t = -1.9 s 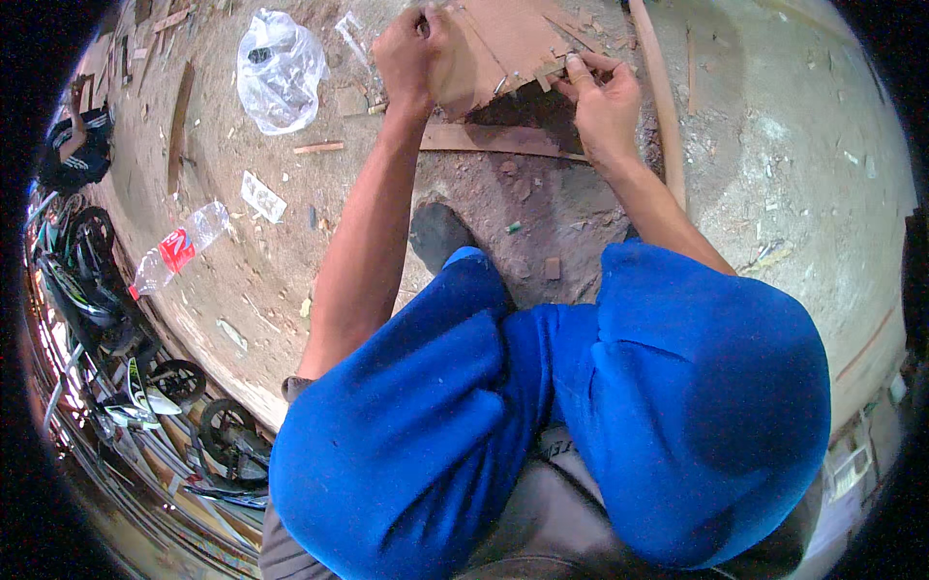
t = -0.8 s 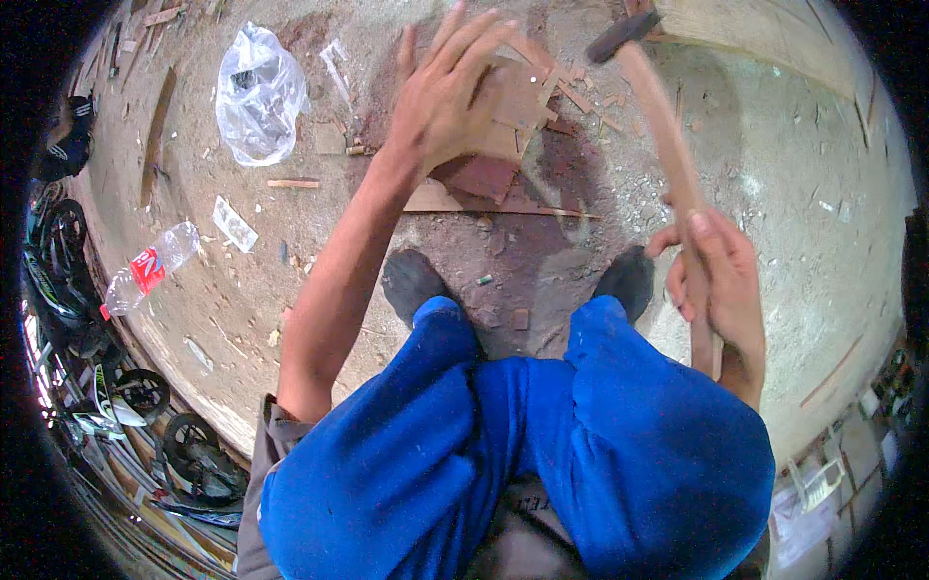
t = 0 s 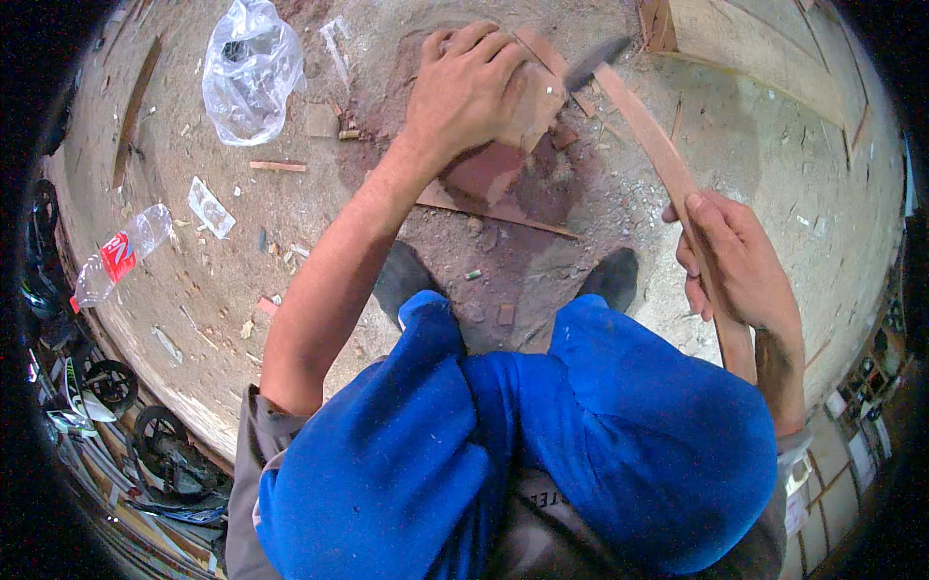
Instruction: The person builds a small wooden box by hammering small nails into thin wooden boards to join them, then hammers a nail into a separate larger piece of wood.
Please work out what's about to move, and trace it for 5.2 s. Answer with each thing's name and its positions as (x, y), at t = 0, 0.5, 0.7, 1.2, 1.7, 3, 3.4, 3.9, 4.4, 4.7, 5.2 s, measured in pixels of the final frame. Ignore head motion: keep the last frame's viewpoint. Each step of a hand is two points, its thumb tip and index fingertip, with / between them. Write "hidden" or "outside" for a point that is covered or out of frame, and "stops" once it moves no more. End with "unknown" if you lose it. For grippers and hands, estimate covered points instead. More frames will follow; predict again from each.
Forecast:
small wooden box: (501, 116) (494, 125) (518, 126) (503, 121) (495, 126) (492, 100) (485, 99) (483, 104) (475, 103) (455, 101) (359, 112)
wooden-handled hammer: (676, 177) (695, 192) (728, 174) (666, 203) (659, 218) (601, 203) (600, 173) (632, 143) (591, 156) (633, 148) (633, 143)
left hand: (523, 74)/(524, 54) (515, 75)/(515, 59) (545, 76)/(546, 59) (525, 64)/(517, 56) (516, 62)/(511, 54) (494, 40)/(483, 34) (485, 36)/(478, 32) (486, 36)/(477, 35) (479, 39)/(470, 41) (436, 31)/(432, 34) (251, 145)/(281, 120)
right hand: (711, 193)/(682, 210) (716, 199)/(693, 227) (738, 204)/(710, 223) (691, 223)/(673, 253) (677, 224)/(661, 246) (615, 266)/(618, 265) (607, 226)/(609, 235) (616, 212)/(610, 215) (593, 215)/(597, 222) (625, 207)/(632, 199) (636, 184)/(661, 164)

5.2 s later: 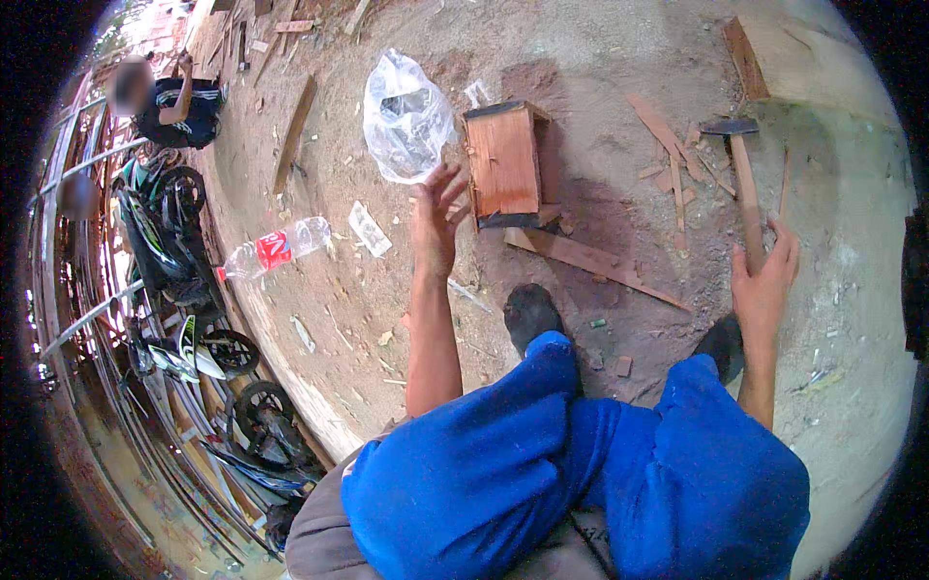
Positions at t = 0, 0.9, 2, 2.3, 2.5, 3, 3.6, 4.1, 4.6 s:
small wooden box: (507, 165) (539, 145) (532, 150) (538, 140) (535, 142) (525, 152) (482, 151) (494, 151) (521, 134)
wooden-handled hammer: (748, 200) (624, 140) (575, 205) (641, 153) (589, 119) (647, 96) (746, 219) (742, 211) (719, 211)
left hand: (413, 183)/(439, 165) (544, 195)/(497, 168) (538, 192)/(493, 165) (545, 184)/(496, 162) (540, 187)/(494, 168) (544, 197)/(478, 178) (435, 197)/(451, 182) (425, 199)/(472, 174) (519, 203)/(492, 138)
right hand: (752, 243)/(774, 222) (648, 206)/(664, 212) (604, 259)/(633, 242) (617, 225)/(639, 228) (615, 200)/(631, 229) (672, 147)/(681, 193) (729, 244)/(739, 263) (725, 247)/(734, 257) (704, 242)/(711, 230)

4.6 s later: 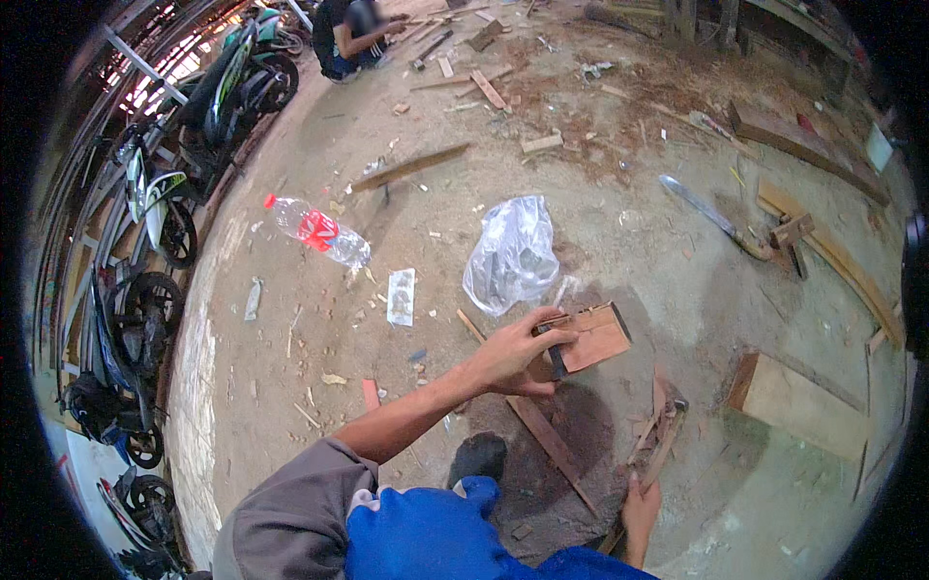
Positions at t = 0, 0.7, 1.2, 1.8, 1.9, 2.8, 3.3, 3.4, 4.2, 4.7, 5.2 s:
small wooden box: (584, 341) (687, 338) (611, 296) (593, 296) (593, 294) (626, 388) (613, 392) (599, 392) (619, 397) (634, 396) (627, 404)
wooden-handled hammer: (656, 461) (652, 455) (656, 463) (653, 472) (653, 471) (655, 473) (661, 476) (663, 479) (678, 467) (701, 449) (755, 447)
left hand: (551, 384)/(575, 335) (634, 369)/(676, 326) (584, 332)/(582, 288) (577, 310)/(555, 299) (579, 299)/(560, 281) (635, 371)/(661, 369) (585, 366)/(605, 326) (580, 373)/(585, 336) (605, 364)/(618, 347) (612, 361)/(635, 345) (600, 362)/(627, 347)
right hand: (634, 476)/(641, 470) (633, 471)/(631, 466) (642, 472)/(638, 480) (639, 475)/(638, 480) (639, 474)/(638, 480) (642, 476)/(641, 479) (656, 479)/(646, 487) (657, 477)/(646, 487) (669, 492)/(660, 514) (668, 492)/(673, 498) (699, 490)/(693, 504)

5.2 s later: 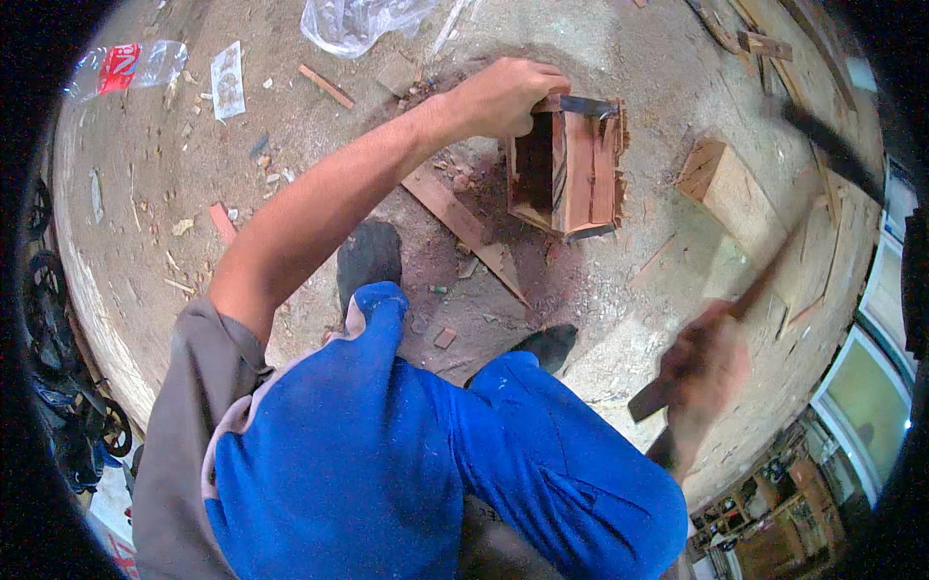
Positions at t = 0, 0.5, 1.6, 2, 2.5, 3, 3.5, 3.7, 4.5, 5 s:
small wooden box: (568, 165) (584, 166) (573, 160) (571, 172) (578, 177) (592, 181) (622, 184) (637, 185) (644, 195) (616, 190)
wooden-handled hammer: (762, 283) (800, 335) (742, 271) (739, 288) (620, 296) (650, 310) (727, 315) (661, 302) (677, 268) (675, 290)
left hand: (527, 106)/(567, 90) (548, 110)/(575, 96) (542, 99)/(568, 83) (536, 116)/(571, 99) (544, 119)/(579, 102) (566, 125)/(590, 105) (606, 138)/(625, 112) (626, 151)/(651, 125) (648, 147)/(650, 136) (609, 159)/(615, 138)
right hand: (690, 317)/(676, 329) (764, 350)/(733, 338) (691, 311)/(668, 342) (673, 321)/(655, 343) (607, 333)/(611, 348) (625, 342)/(614, 360) (698, 346)/(679, 334) (645, 329)/(639, 337) (670, 295)/(668, 291) (661, 315)/(645, 325)

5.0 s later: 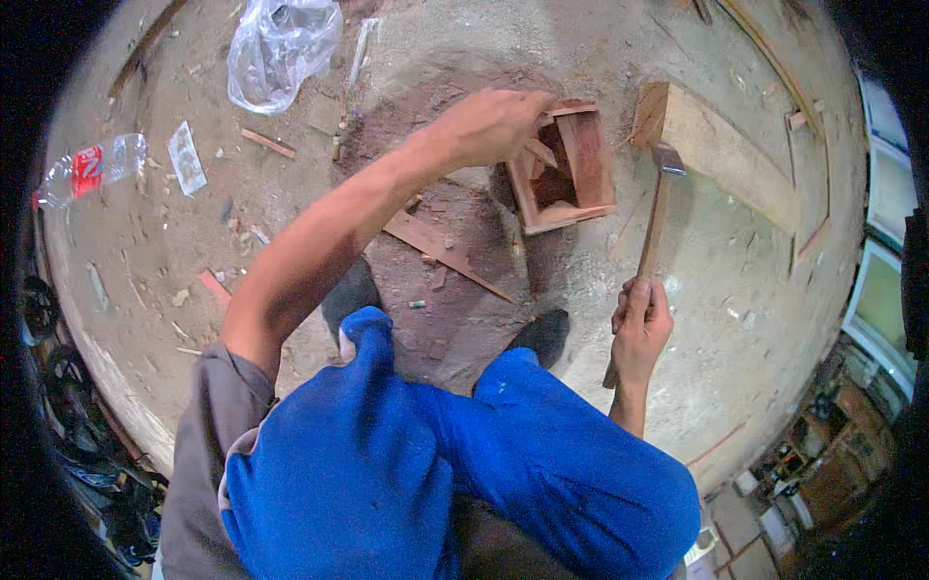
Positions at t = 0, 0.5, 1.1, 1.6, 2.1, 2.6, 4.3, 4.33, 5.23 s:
small wooden box: (560, 165) (445, 112) (516, 137) (561, 119) (571, 158) (572, 134) (561, 138) stops
wooden-handled hammer: (649, 249) (618, 244) (622, 247) (667, 255) (633, 256) (654, 268) (756, 283) (773, 312) (694, 258)
left hand: (542, 137)/(544, 114) (386, 144)/(380, 108) (472, 158)/(465, 70) (508, 155)/(504, 69) (516, 164)/(539, 93) (511, 151)/(531, 80) (493, 159)/(509, 90) stops
right hand: (640, 280)/(627, 294) (606, 271)/(586, 275) (617, 277)/(597, 280) (660, 298)/(645, 316) (634, 296)/(619, 320) (623, 306)/(618, 319) (714, 304)/(685, 316) (713, 312)/(684, 315) (664, 282)/(642, 296)

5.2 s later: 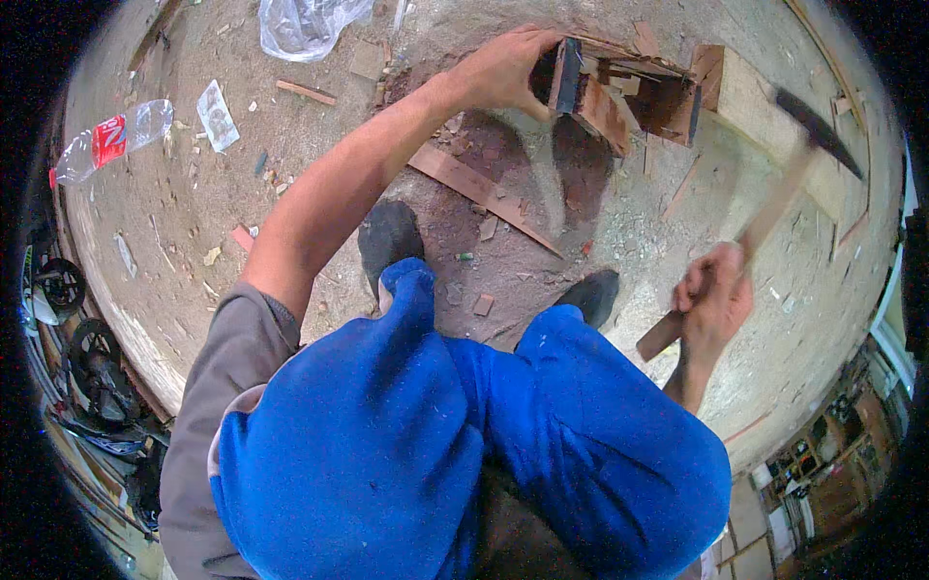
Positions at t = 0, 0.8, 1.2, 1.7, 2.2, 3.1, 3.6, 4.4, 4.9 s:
small wooden box: (624, 93) (642, 84) (624, 84) (611, 96) (637, 114) (637, 107) (567, 61) (561, 65) (556, 59)
wooden-handled hammer: (758, 229) (622, 266) (628, 251) (628, 251) (628, 251) (628, 251) (616, 239) (615, 248) (629, 238)
left hand: (549, 107)/(573, 42) (582, 109)/(584, 32) (578, 107)/(568, 37) (577, 147)/(566, 56) (605, 163)/(602, 54) (621, 163)/(617, 45) (517, 46)/(517, 2) (527, 25)/(526, 14) (524, 91)/outside
right hand: (726, 250)/(702, 264) (617, 301)/(631, 303) (633, 217)/(648, 203) (637, 121)/(640, 101) (673, 140)/(689, 112) (667, 163)/(672, 152) (610, 248)/(627, 230) (608, 271)/(625, 255) (616, 254)/(615, 247)

